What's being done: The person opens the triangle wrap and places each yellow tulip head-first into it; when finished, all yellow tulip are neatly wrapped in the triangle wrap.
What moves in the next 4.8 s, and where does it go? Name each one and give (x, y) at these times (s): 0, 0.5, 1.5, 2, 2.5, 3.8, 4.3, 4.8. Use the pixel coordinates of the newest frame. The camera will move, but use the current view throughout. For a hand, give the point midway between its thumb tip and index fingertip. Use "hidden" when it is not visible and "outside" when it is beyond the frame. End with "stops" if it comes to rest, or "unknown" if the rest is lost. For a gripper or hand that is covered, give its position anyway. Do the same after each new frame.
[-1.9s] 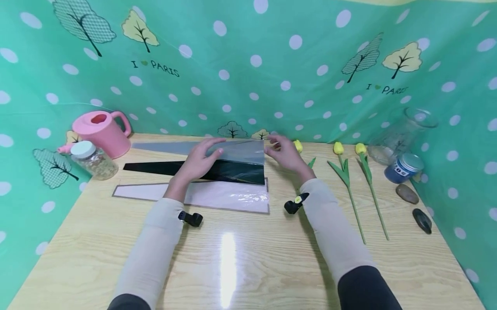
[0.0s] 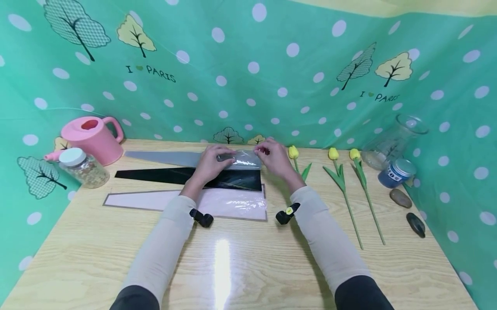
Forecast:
yellow tulip: (302, 184) (302, 184) (306, 184) (338, 148) (328, 147) (286, 157) (282, 163) (283, 162)
right hand: (251, 151) (279, 152) (308, 193) (326, 160) (312, 148) (271, 156) (285, 148) (311, 152)

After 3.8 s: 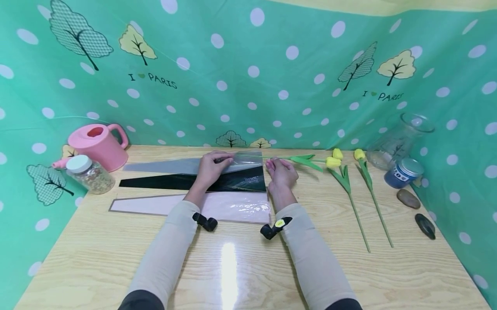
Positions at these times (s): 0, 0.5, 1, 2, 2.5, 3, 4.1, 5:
yellow tulip: (289, 159) (284, 165) (286, 164) (281, 162) (257, 163) (246, 163) (245, 163) (228, 163)
right hand: (273, 158) (287, 150) (314, 153) (305, 161) (281, 163) (269, 162) (286, 161) (265, 161)

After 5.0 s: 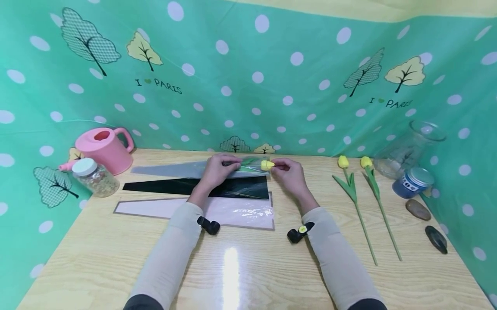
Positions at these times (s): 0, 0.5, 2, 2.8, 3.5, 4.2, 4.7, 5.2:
yellow tulip: (231, 168) (225, 168) (217, 166) stops
left hand: (238, 162) (240, 164) (238, 158) (239, 165) (241, 182) (237, 180) stops
right hand: (269, 167) (265, 169) (259, 185) (262, 185) (262, 181) (326, 176) (366, 199) (361, 214)

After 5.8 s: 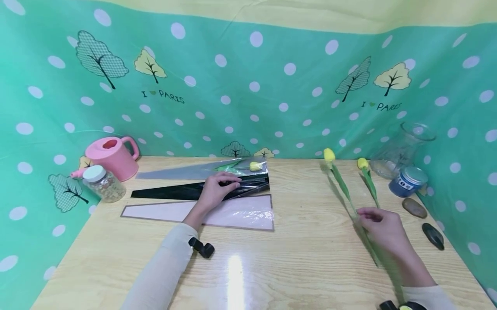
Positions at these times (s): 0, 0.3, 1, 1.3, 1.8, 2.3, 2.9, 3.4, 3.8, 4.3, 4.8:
yellow tulip: (351, 205) (362, 182) (369, 173) (347, 174) (316, 177) (299, 180) (291, 185) (292, 185) (292, 185) (292, 186) (285, 186)
right hand: (357, 215) (356, 201) (350, 178) (331, 176) (299, 180) (284, 182) (293, 176) (330, 167) (327, 175) (322, 183) (317, 185)

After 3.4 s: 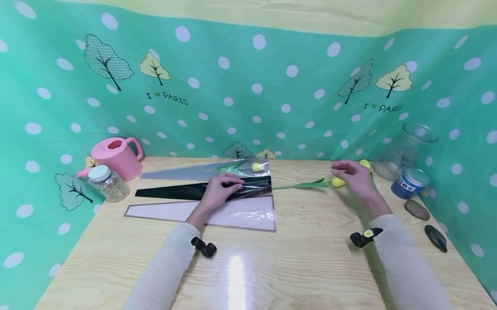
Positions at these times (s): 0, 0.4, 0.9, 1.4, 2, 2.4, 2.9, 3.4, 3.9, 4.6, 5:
yellow tulip: (294, 186) (294, 186) (294, 187) (287, 187) (265, 189) (255, 190) (255, 191) (255, 189) (248, 188) (230, 188) (222, 189)
right hand: (332, 168) (329, 176) (324, 184) (318, 186) (294, 187) (285, 190) (299, 186) (302, 187) (295, 184) (273, 188) (267, 189)

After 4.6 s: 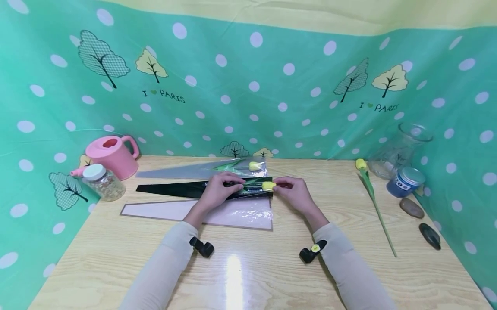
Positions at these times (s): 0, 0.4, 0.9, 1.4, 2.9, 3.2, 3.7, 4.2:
yellow tulip: (227, 187) (220, 187) (211, 189) stops
left hand: (241, 185) (241, 185) (239, 185) (239, 185) (242, 211) (242, 211) (241, 215) (237, 217)
right hand: (270, 186) (265, 188) (269, 189) (268, 210) (263, 215) (263, 214) (262, 215) (315, 190)

